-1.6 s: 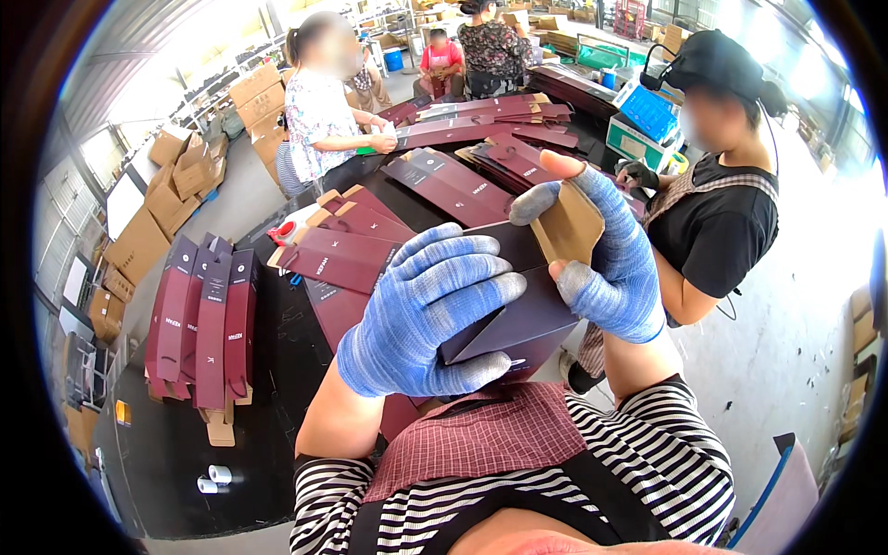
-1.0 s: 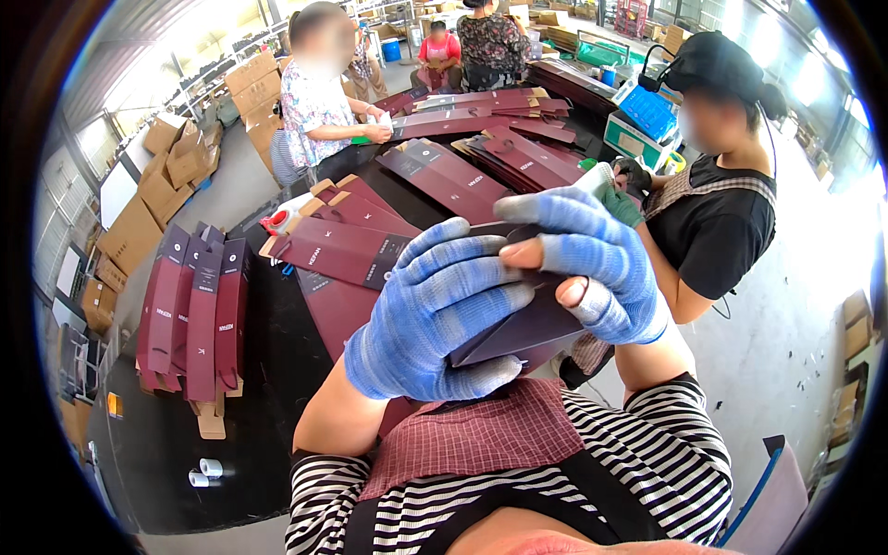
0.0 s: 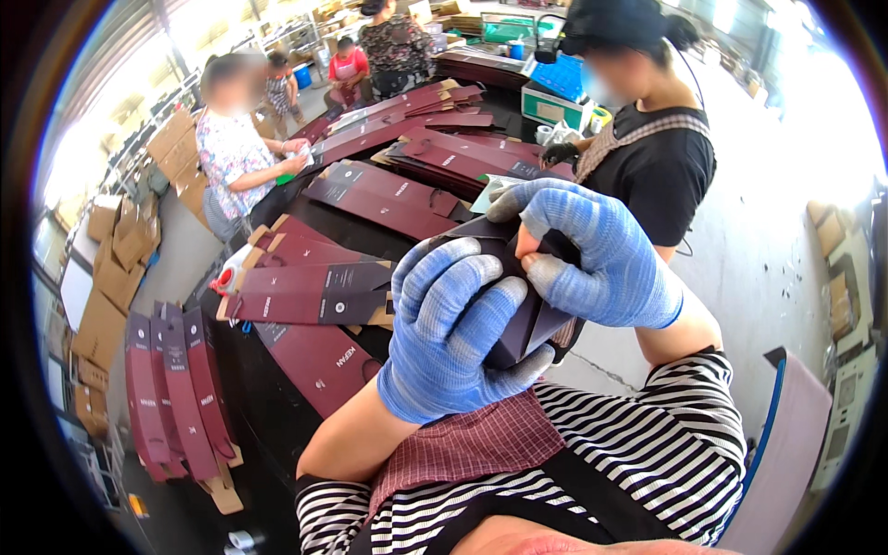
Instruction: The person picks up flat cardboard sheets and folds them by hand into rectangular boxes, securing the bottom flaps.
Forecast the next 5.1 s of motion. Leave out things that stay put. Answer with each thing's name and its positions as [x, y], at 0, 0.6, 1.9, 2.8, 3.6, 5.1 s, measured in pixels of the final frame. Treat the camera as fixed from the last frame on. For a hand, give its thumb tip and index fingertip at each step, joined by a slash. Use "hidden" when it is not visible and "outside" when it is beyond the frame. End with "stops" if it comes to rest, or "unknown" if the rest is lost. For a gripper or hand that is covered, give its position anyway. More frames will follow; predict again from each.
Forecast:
maroon and purple cardboard box: [502, 291] [537, 304] [531, 312] [477, 306] [443, 315] [413, 299]
left hand: [543, 349]/[518, 286] [572, 372]/[556, 316] [560, 399]/[537, 351] [503, 395]/[399, 255] [475, 394]/[349, 260] [455, 389]/[316, 253]
right hand: [538, 265]/[528, 243] [557, 292]/[559, 260] [536, 298]/[518, 260] [525, 370]/[502, 307] [487, 393]/[460, 224] [455, 381]/[445, 209]

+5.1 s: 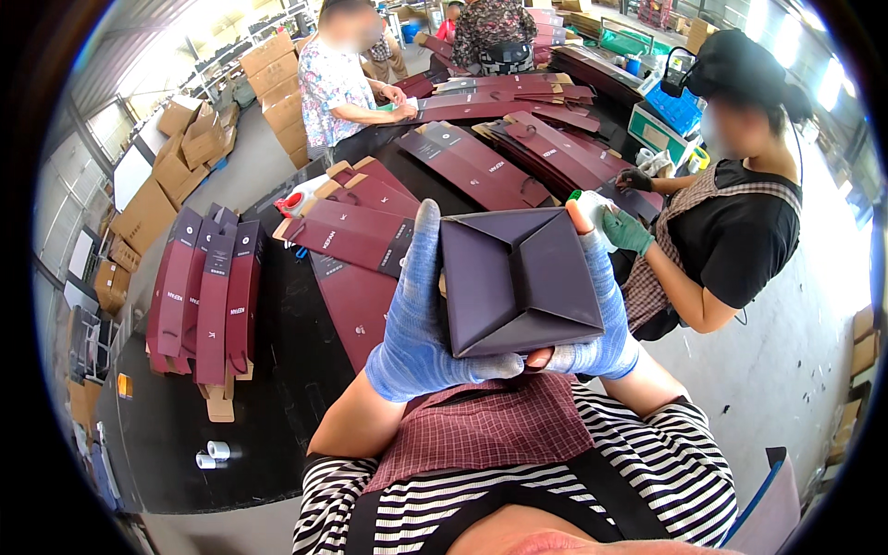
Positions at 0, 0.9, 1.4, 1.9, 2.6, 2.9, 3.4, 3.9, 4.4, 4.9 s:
maroon and purple cardboard box: [518, 282] [471, 284] [489, 284] [507, 287] [504, 269] [524, 250] [524, 278] [496, 284] [521, 287] [501, 283]
left hand: [522, 382]/[433, 204] [469, 336]/[436, 207] [499, 373]/[430, 211] [513, 373]/[445, 239] [500, 353]/[430, 201] [467, 335]/[419, 172] [515, 353]/[514, 223] [356, 334]/[375, 126] [517, 365]/[432, 220] [508, 366]/[425, 233]
right hand: [529, 374]/[572, 203] [513, 362]/[524, 285] [526, 379]/[580, 204] [515, 374]/[555, 232] [522, 362]/[536, 225] [538, 333]/[525, 236] [532, 351]/[509, 231] [521, 359]/[506, 240] [550, 374]/[555, 214] [515, 366]/[540, 225]

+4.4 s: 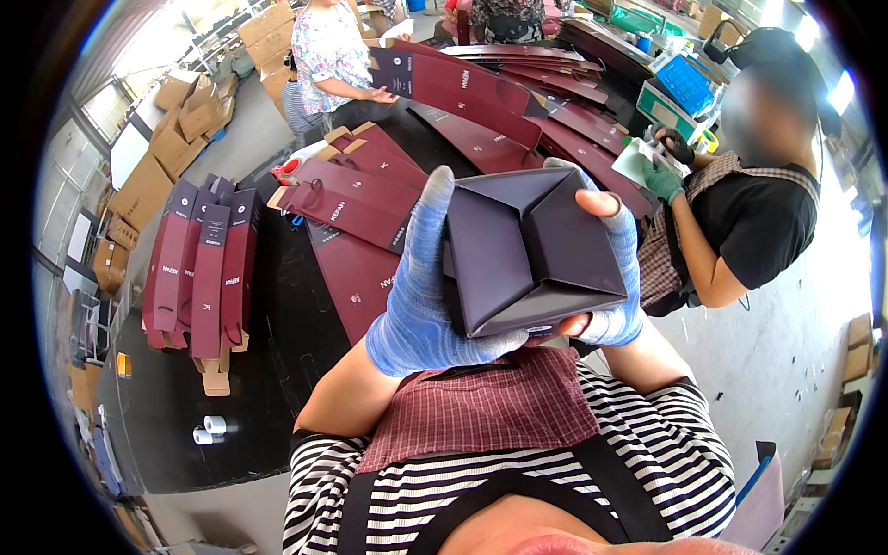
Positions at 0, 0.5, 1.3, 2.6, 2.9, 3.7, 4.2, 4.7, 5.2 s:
maroon and purple cardboard box: [531, 253] [508, 248] [545, 202] [234, 252] [246, 258] stops
maroon and purple cardboard box: [355, 204] [355, 204] [355, 204] [355, 204] [355, 204] [355, 204] [355, 204] [389, 201] [373, 205]
left hand: [526, 336]/[439, 172] [516, 338]/[430, 189] [528, 315]/[450, 195] [256, 302]/[226, 286] [347, 326]/[320, 312] [349, 338]/[342, 332] [359, 328]/[339, 327] [364, 330]/[341, 333] [366, 344]/[356, 345]
right hand: [565, 348]/[575, 173] [525, 338]/[555, 186] [541, 307]/[541, 239] [534, 284]/[528, 274] [537, 301]/[534, 297] [530, 305]/[525, 309] [532, 304]/[527, 309] [501, 240]/[504, 234] [468, 245]/[481, 228]

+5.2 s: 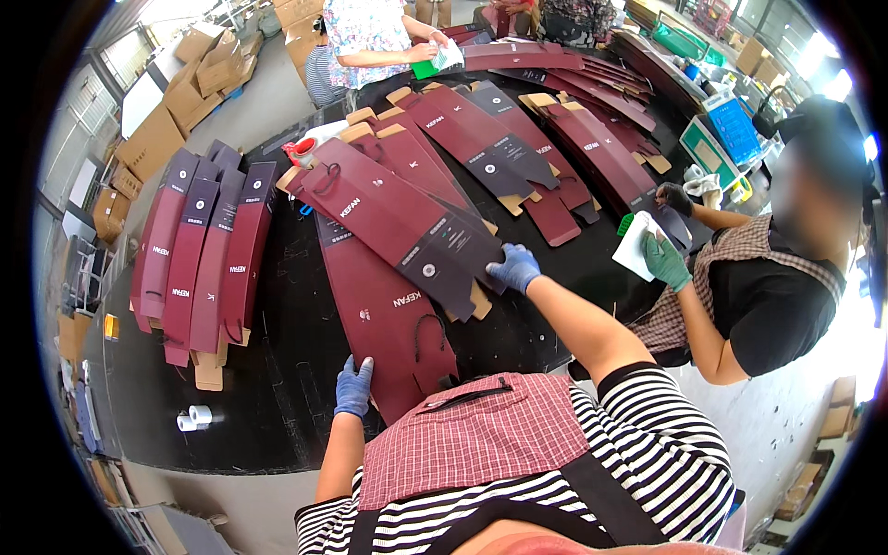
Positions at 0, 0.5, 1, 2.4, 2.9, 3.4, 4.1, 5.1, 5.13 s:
maroon and purple cardboard box: [395, 222] [405, 227] [400, 222] [499, 293] [499, 293] [499, 293] [382, 241] [461, 208] [438, 191]
left hand: [367, 358]/[356, 354] [359, 355]/[351, 360] [357, 347]/[362, 348] [475, 292]/[495, 191] [513, 290]/[546, 191] [307, 275]/[294, 252] [405, 346]/[381, 322] [392, 304]/[373, 266] [391, 300]/[367, 257]
right hand: [488, 267]/[504, 249] [489, 280]/[497, 270] [482, 254]/[489, 250] [558, 312]/[603, 220] [584, 316]/[636, 233] [630, 306]/[636, 288] [474, 288]/[490, 267] [604, 247]/[570, 241] [614, 245]/[580, 235]

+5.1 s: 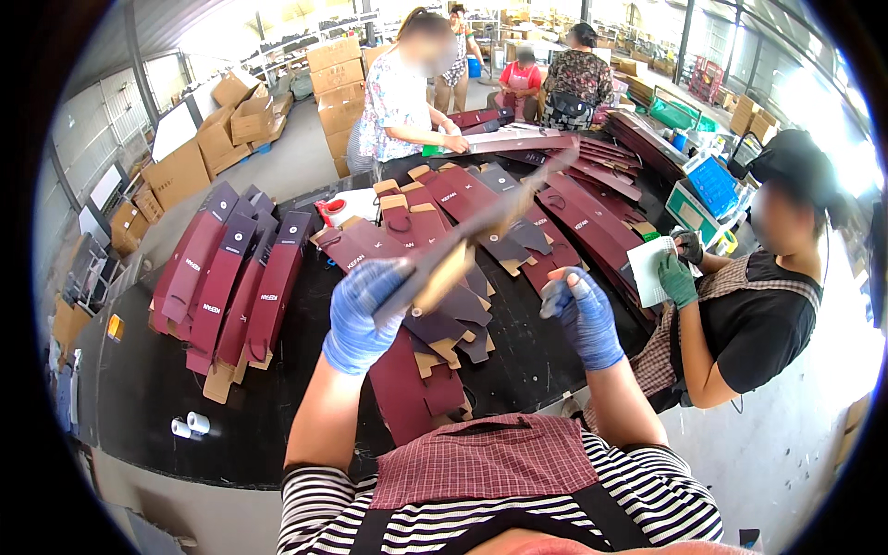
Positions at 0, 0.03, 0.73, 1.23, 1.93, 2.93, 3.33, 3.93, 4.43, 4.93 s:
maroon and purple cardboard box: [465, 239] [451, 224] [518, 271] [513, 278] [510, 251] [610, 307] [614, 318] [609, 324] [595, 310] [603, 313]
left hand: [413, 300]/[403, 269] [415, 287]/[404, 254] [514, 334]/[513, 277] [494, 338]/[436, 243] [542, 334]/[466, 256] [566, 396]/[582, 270] [582, 396]/[599, 270] [596, 371]/[618, 318] [579, 379]/[597, 320] [595, 381]/[605, 320]
right hand: [572, 275]/[548, 276] [580, 272]/[556, 271] [590, 265]/[580, 235] [596, 315]/[539, 268] [516, 363]/[656, 238] [653, 399]/[687, 207] [656, 332]/[692, 183] [637, 328]/[669, 215] [631, 320]/[675, 232] [633, 320]/[660, 231]

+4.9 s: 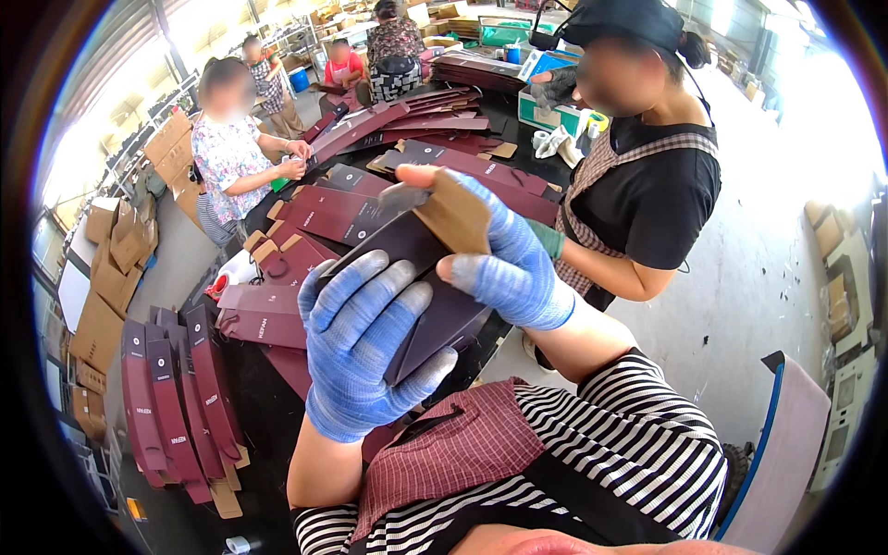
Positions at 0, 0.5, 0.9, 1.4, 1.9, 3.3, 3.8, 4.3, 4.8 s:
maroon and purple cardboard box: [423, 277] [409, 250] [435, 248] [440, 226] [476, 260] [451, 279] [454, 283] [451, 280] [463, 274]
left hand: [448, 350]/[418, 288] [423, 299]/[405, 236] [458, 287]/[428, 233] [458, 275]/[432, 218] [506, 306]/[480, 242] [509, 346]/[471, 289] [507, 346]/[470, 294] [500, 356]/[404, 261] [502, 362]/[396, 240]
right hand: [446, 274]/[412, 172] [430, 236]/[399, 154] [457, 219]/[409, 148] [491, 155]/[417, 135] [466, 219]/[439, 198] [471, 246]/[450, 228] [463, 251]/[444, 239] [469, 241]/[449, 224] [505, 284]/[460, 228]

